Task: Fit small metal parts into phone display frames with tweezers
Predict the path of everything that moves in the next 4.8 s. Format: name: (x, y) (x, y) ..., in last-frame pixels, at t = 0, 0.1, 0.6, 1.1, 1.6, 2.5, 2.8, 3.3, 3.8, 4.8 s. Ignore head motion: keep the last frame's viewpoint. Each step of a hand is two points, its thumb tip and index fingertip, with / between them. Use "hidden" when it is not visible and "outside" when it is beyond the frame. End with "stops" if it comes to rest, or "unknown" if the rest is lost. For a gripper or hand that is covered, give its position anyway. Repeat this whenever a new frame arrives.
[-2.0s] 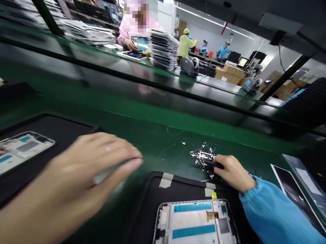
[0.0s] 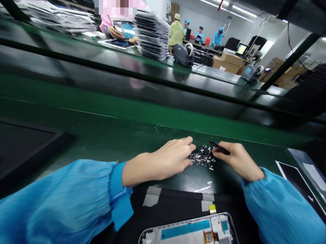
black tweezers: (220, 148) (221, 143) (236, 147) outside outside outside outside outside outside outside
pile of small silver parts: (202, 158) (201, 159) (214, 170) (209, 166) (201, 160) stops
left hand: (191, 162)/(192, 157) (188, 162)/(189, 158) (208, 182)/(211, 165) (205, 170)/(207, 159) outside outside outside outside outside outside
right hand: (213, 152)/(213, 156) (216, 149)/(214, 150) (225, 151)/(224, 155) outside/(314, 231) outside outside outside outside outside outside

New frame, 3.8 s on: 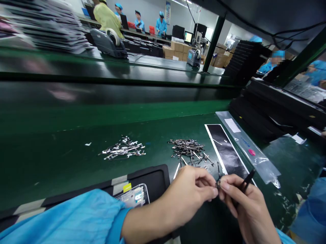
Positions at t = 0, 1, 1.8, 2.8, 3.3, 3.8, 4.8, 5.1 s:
black tweezers: (244, 184) (248, 184) (245, 184) (261, 207) (284, 218) (302, 226) (279, 214) (283, 212)
thin black flex strip: (219, 178) (227, 184) (222, 181) (229, 194) (228, 212) hidden hidden hidden
left hand: (217, 192)/(218, 195) (211, 186)/(212, 199) (215, 192)/(213, 201) (225, 200)/(229, 209) (227, 209)/(230, 222) unknown
right hand: (221, 180)/(220, 190) (228, 184)/(230, 195) (223, 180)/(222, 190) (228, 200)/(224, 207) unknown

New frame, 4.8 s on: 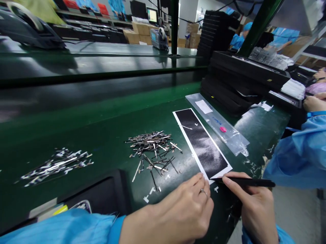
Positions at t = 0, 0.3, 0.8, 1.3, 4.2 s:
black tweezers: (244, 182) (248, 179) (244, 188) (239, 189) hidden
left hand: (203, 208)/(208, 193) (202, 208)/(209, 199) (197, 194)/(207, 188) (198, 199)/(209, 196) unknown
right hand: (225, 179)/(224, 179) (231, 177)/(229, 177) (225, 187)/(224, 184) (223, 189)/(222, 186) unknown

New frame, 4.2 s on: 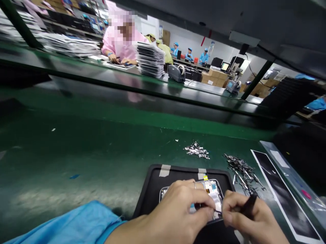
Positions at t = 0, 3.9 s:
left hand: (208, 208)/(219, 219) (207, 179)/(207, 188)
right hand: (222, 214)/(227, 226) (217, 192)/(211, 201)

